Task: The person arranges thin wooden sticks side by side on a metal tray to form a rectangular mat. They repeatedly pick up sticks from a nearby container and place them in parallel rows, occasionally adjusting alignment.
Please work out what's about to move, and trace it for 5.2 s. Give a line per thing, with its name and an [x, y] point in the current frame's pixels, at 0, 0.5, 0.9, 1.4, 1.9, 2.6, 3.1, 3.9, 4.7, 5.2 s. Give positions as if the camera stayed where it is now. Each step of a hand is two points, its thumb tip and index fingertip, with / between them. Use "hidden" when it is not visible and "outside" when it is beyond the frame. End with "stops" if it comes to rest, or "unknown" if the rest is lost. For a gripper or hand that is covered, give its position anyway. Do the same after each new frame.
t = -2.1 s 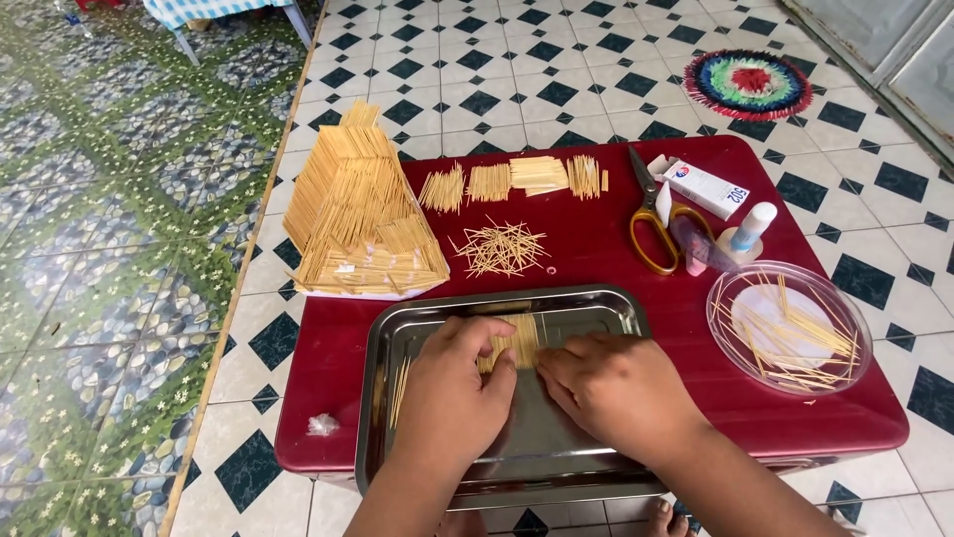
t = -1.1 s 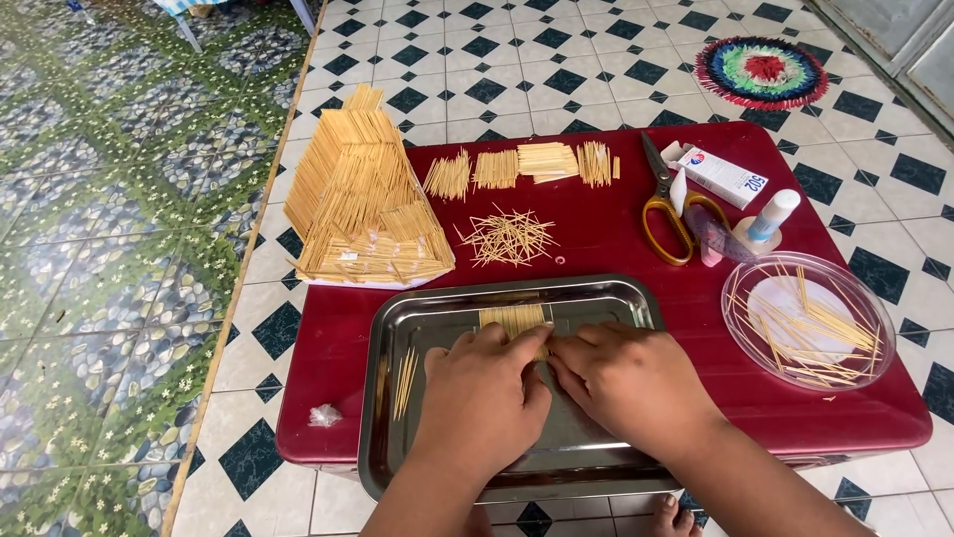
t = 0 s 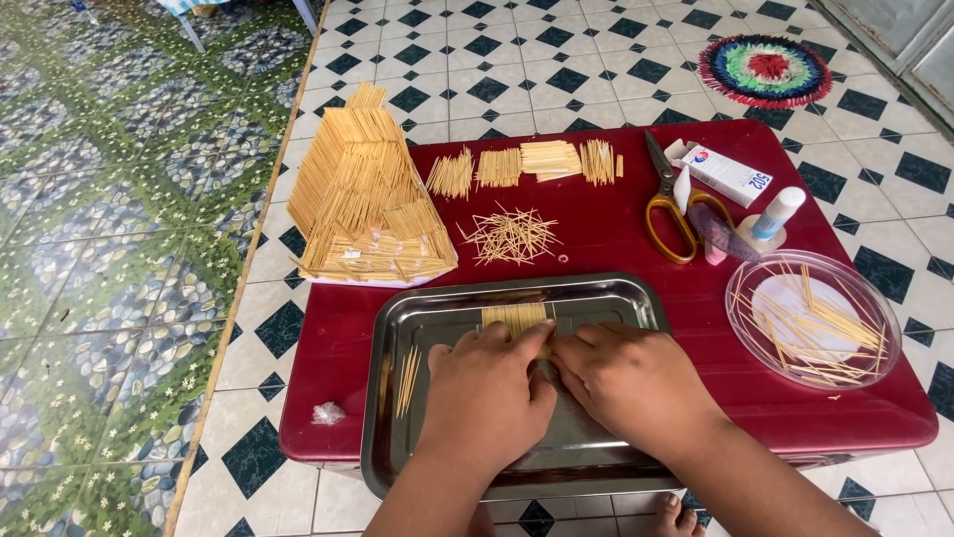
left hand: [536, 379]/[541, 326] [535, 379]/[539, 329] [536, 381]/[539, 328] [528, 376]/[539, 331] [528, 379]/[535, 335] [530, 379]/[538, 331] [530, 378]/[536, 333] [523, 375]/[533, 335] [531, 386]/[541, 354] [525, 384]/[538, 356]
right hand: [571, 359]/[569, 344] [571, 363]/[567, 345] [570, 364]/[568, 347] [572, 363]/[567, 344] [571, 359]/[565, 338] [575, 362]/[567, 343] [580, 363]/[564, 338] [577, 343]/[561, 301] [577, 342]/[560, 304] [576, 338]/[562, 295]

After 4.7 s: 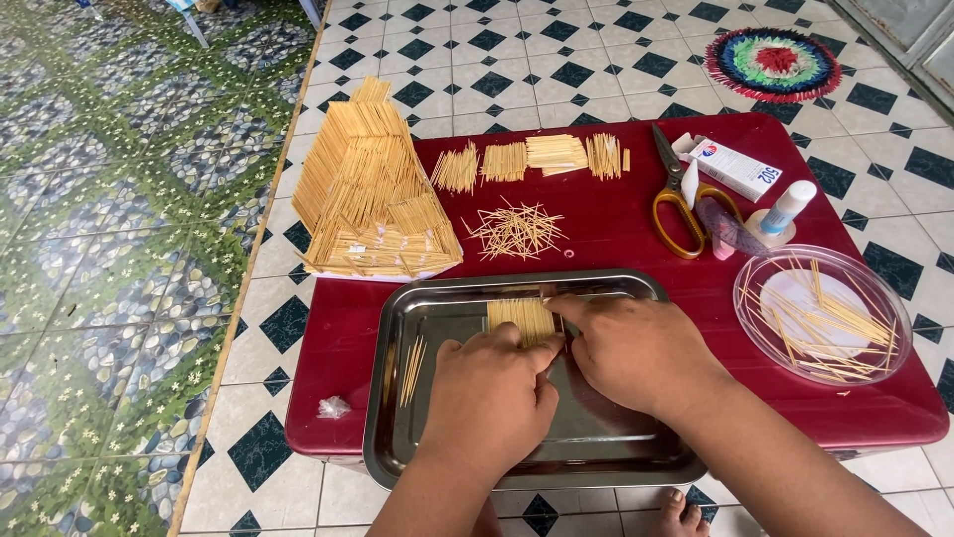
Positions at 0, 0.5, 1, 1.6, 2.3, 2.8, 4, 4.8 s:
right hand: [582, 337]/[565, 299] [581, 333]/[568, 290] [576, 336]/[568, 292] [584, 339]/[574, 303] [585, 346]/[575, 313] [579, 333]/[567, 292] [581, 334]/[569, 292] [583, 348]/[576, 316]

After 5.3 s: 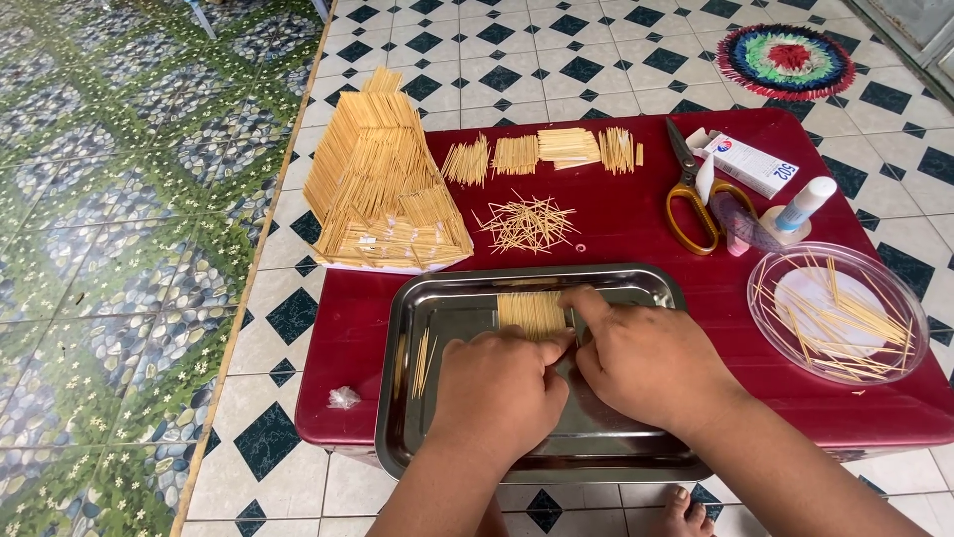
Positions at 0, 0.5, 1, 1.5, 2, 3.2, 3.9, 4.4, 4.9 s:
left hand: [539, 376]/[556, 354] [541, 377]/[555, 356] [539, 379]/[549, 350] [540, 377]/[547, 347] [542, 380]/[544, 358] [541, 381]/[543, 370] stops
right hand: [592, 348]/[584, 306] [593, 337]/[578, 290] [587, 345]/[577, 295] [589, 349]/[577, 302] [590, 357]/[582, 319] [591, 343]/[570, 290] [579, 353]/[569, 294] [586, 357]/[574, 304] [585, 362]/[579, 314]

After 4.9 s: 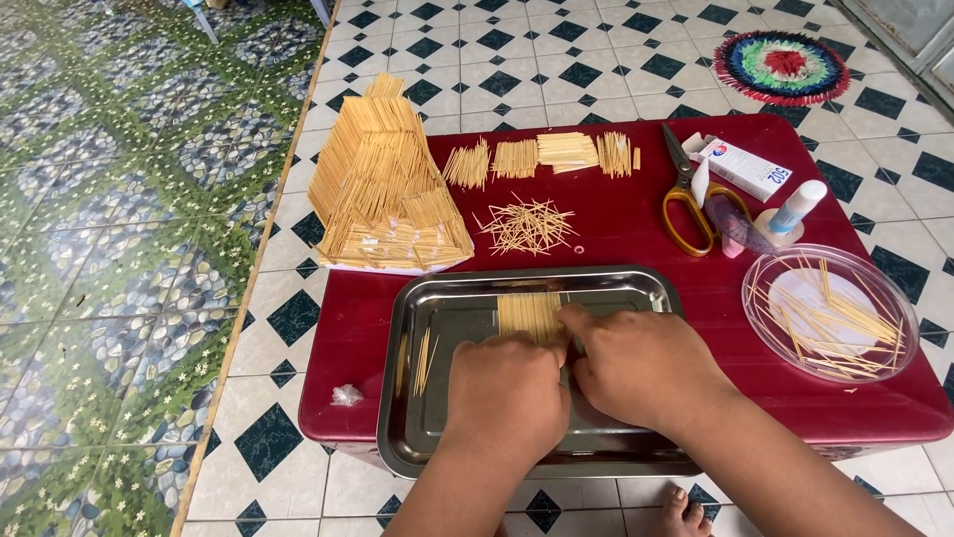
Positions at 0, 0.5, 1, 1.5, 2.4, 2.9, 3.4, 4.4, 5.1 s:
left hand: [541, 380]/[547, 364] [539, 380]/[543, 379] [499, 363]/[494, 364] [415, 376]/[406, 375] [414, 370]/[400, 363] [418, 369]/[399, 360] [489, 359]/[477, 359] [558, 338]/[559, 334] [553, 348]/[553, 347]
right hand: [583, 360]/[578, 312] [586, 370]/[585, 335] [595, 370]/[582, 332] [623, 340]/[606, 303] [632, 340]/[610, 311] [636, 340]/[614, 312] [612, 355]/[580, 322] [582, 351]/[578, 354] [605, 364]/[568, 322]

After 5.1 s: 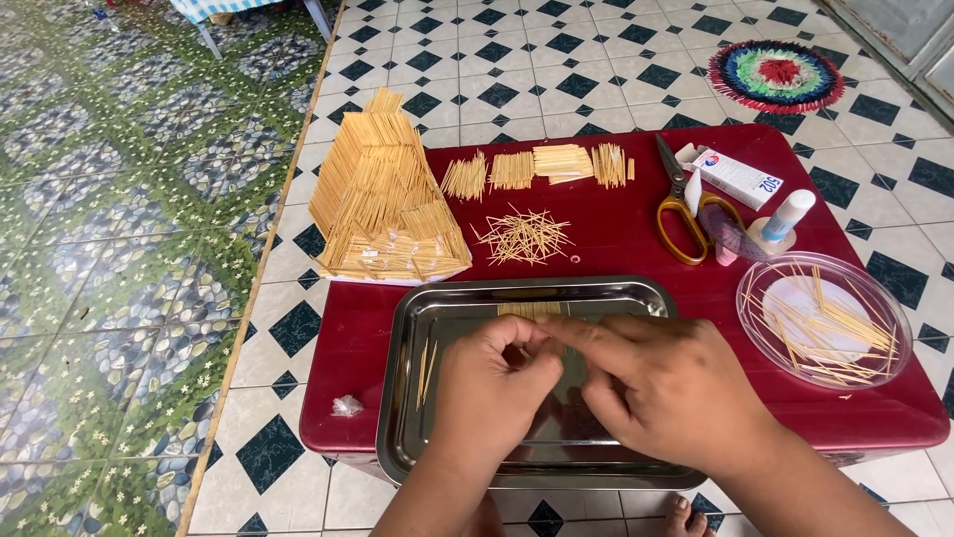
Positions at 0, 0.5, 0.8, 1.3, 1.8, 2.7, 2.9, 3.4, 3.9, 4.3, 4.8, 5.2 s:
thin wooden toothpick: [546, 328] [546, 336] [546, 341] [553, 340] [558, 343] [579, 337] [578, 330] [605, 307] [578, 329] [583, 321] [583, 322] [587, 335]
left hand: [550, 353]/[550, 351] [546, 355]/[548, 348] [544, 344]/[548, 341] [546, 356]/[547, 351] [557, 371]/[545, 370] [564, 362]/[563, 362] [568, 362]/[567, 366] [561, 357]/[563, 364] stops
right hand: [601, 369]/[564, 327] [601, 372]/[560, 330] [603, 374]/[571, 339] [602, 375]/[569, 342] [572, 356]/[564, 352] [600, 325]/[592, 332] [614, 320]/[596, 321] [628, 298]/[615, 305] [596, 317]/[589, 329] [625, 296]/[612, 299] [637, 289]/[620, 291] [618, 329]/[610, 334]

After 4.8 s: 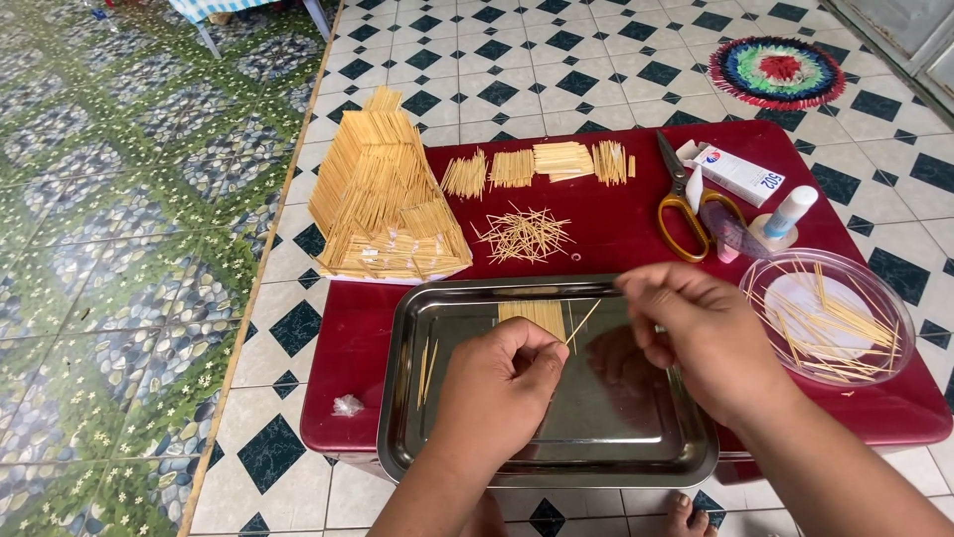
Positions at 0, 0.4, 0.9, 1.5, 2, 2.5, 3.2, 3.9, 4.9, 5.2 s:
left hand: [558, 357]/[558, 365] [558, 362]/[558, 363] [546, 347]/[547, 341] [547, 357]/[549, 327] [551, 365]/[555, 320] [549, 367]/[559, 320] [548, 372]/[557, 321] [550, 371]/[556, 326] stops
right hand: [636, 289]/[619, 291] [618, 328]/[610, 334] [620, 327]/[615, 329] [599, 326]/[604, 328] [592, 343]/[590, 334] [587, 350]/[590, 345] stops

